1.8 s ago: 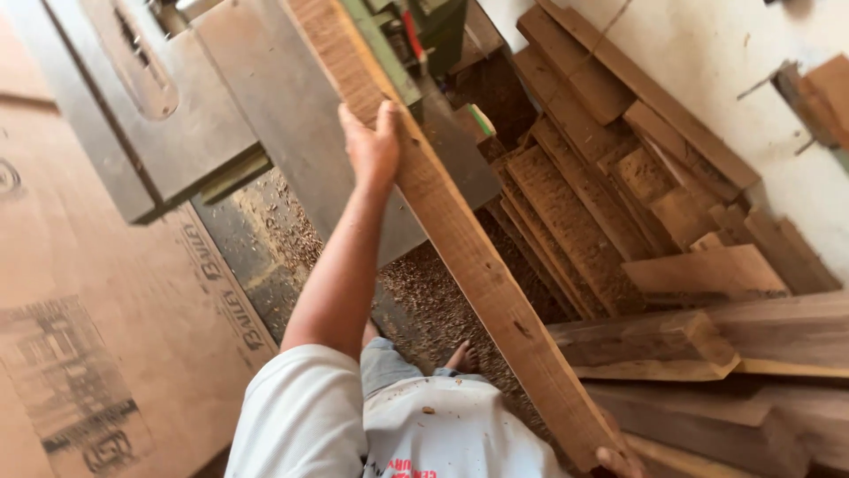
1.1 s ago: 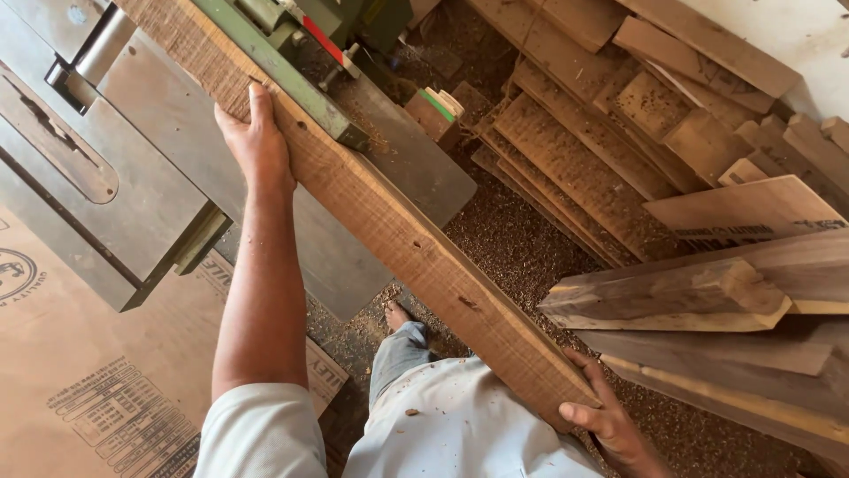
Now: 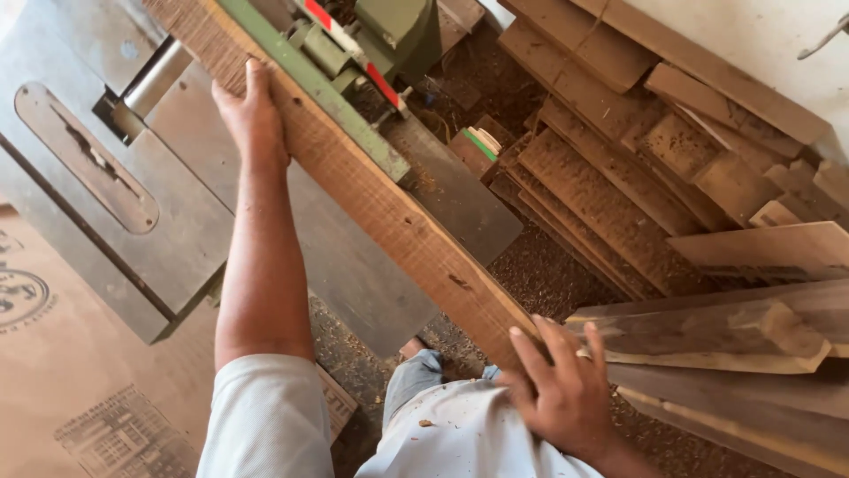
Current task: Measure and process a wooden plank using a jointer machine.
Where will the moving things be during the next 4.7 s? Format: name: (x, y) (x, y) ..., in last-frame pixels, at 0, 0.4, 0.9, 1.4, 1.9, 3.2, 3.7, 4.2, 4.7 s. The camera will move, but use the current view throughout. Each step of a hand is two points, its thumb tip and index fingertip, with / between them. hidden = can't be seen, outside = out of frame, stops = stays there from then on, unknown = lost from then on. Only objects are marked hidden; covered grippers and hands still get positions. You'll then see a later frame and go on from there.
two-tone wooden plank with yellow edges: (299, 126) (287, 104) (279, 71) (252, 12) outside outside outside outside outside
left hand: (254, 64)/(227, 65) (243, 50)/(224, 53) (218, 16)/(192, 18) (213, 24)/(208, 32) (229, 41)/(216, 55) (173, 37)/(201, 36) (131, 226)/(98, 207) (140, 272)/(90, 277) (158, 262)/(126, 263)
right hand: (506, 378)/(518, 332) (482, 363)/(482, 304) (458, 320)/(457, 269) (414, 265)/(412, 210) (357, 204)/(344, 149) (176, 33)/outside outside outside outside

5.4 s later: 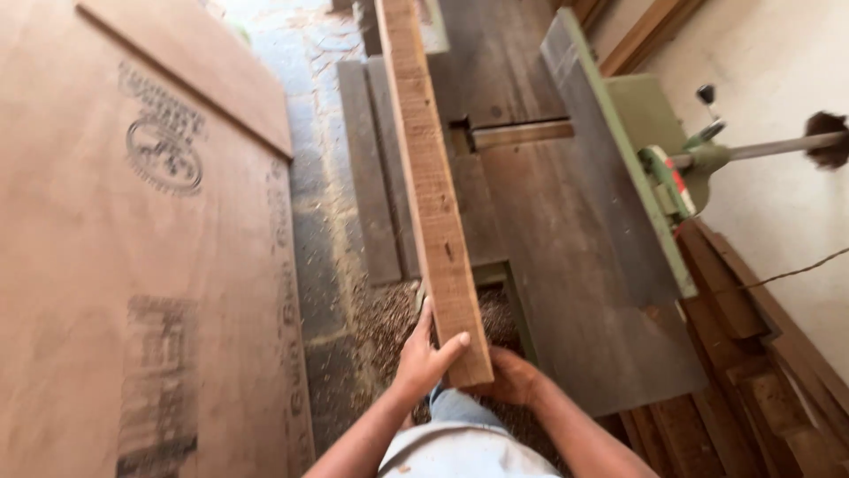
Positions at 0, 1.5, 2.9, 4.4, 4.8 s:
two-tone wooden plank with yellow edges: (418, 119) (368, 230) (429, 233) stops
left hand: (465, 334)/(423, 294) (387, 358)/(404, 363) outside outside outside
right hand: (482, 337)/(453, 350) (423, 419)/(441, 365) outside outside outside

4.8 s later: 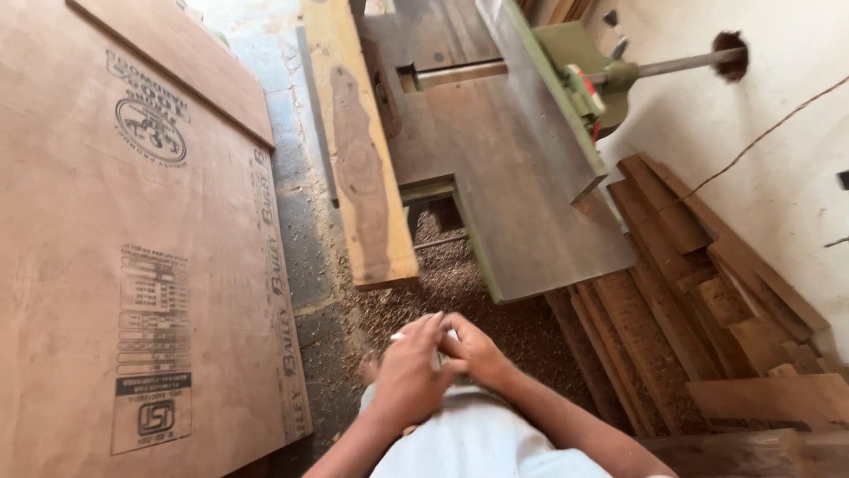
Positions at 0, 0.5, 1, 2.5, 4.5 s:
two-tone wooden plank with yellow edges: (348, 106) (348, 106) (348, 106) (387, 146) hidden
blue tape measure with green tape: (436, 356) (321, 270) (290, 268) (383, 397) hidden
left hand: (455, 355)/(433, 309) (327, 275)/(324, 270) (285, 268)/(285, 268) (396, 408)/(379, 392) outside
right hand: (436, 346)/(438, 340) (439, 245)/(440, 246) (430, 234)/(438, 240) (464, 296)/(460, 290) unknown

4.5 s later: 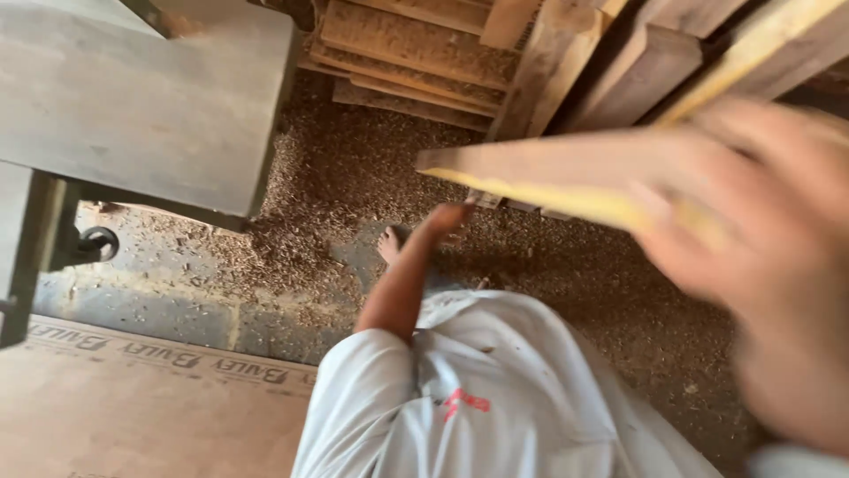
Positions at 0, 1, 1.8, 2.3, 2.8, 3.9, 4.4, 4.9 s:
two-tone wooden plank with yellow edges: hidden (483, 53) (403, 159) stops
left hand: (466, 194)/(474, 201) (353, 334)/(351, 335) (324, 379)/(324, 378) (338, 448)/(348, 447) (296, 443)/(310, 436) outside outside outside

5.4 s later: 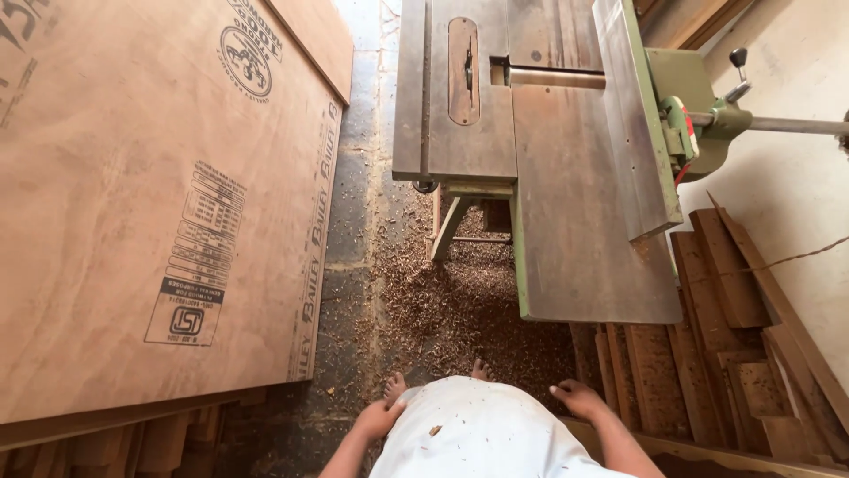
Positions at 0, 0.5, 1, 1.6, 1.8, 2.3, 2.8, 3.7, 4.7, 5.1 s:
thick reddish-brown plank with cracked end: hidden hidden hidden hidden hidden hidden hidden hidden (470, 7) (461, 92)
left hand: (404, 403)/(394, 402) (370, 367)/(362, 372) (376, 381)/(367, 387) (378, 378)/(370, 383) (376, 379)/(366, 383) (379, 376)/(369, 380) (380, 375)/(372, 380) (431, 258)/(415, 254) (516, 71)/(481, 28) (484, 221)/(480, 169)
right hand: (548, 388)/(558, 386) (539, 376)/(549, 373) (542, 389)/(553, 389) (536, 383)/(547, 381) (538, 383)/(548, 382) (536, 385)/(548, 382) (538, 385)/(549, 384) (552, 319)/(546, 313) (541, 256)/(558, 242) (535, 270)/(545, 256)

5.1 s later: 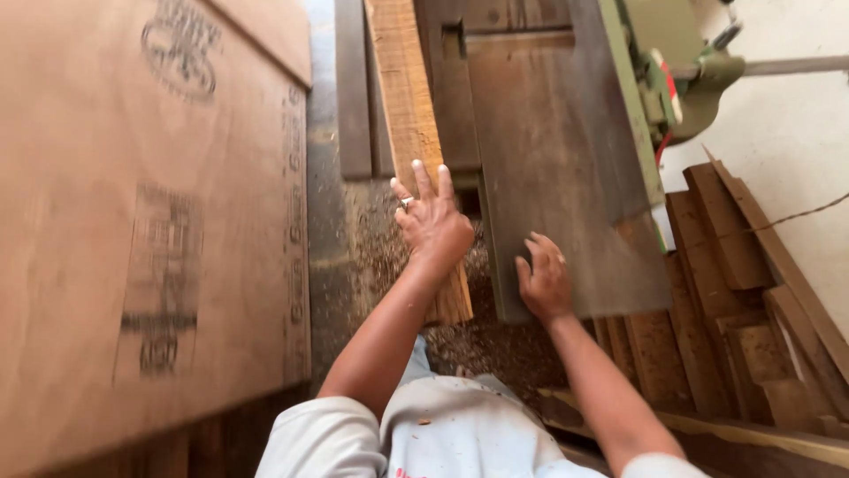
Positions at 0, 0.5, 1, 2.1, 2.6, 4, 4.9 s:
thick reddish-brown plank with cracked end: (401, 80) (448, 308) (462, 470) outside outside outside outside
left hand: (451, 223)/(438, 164) outside/(499, 456) outside outside outside outside outside
right hand: (519, 262)/(528, 245) outside outside outside outside outside outside

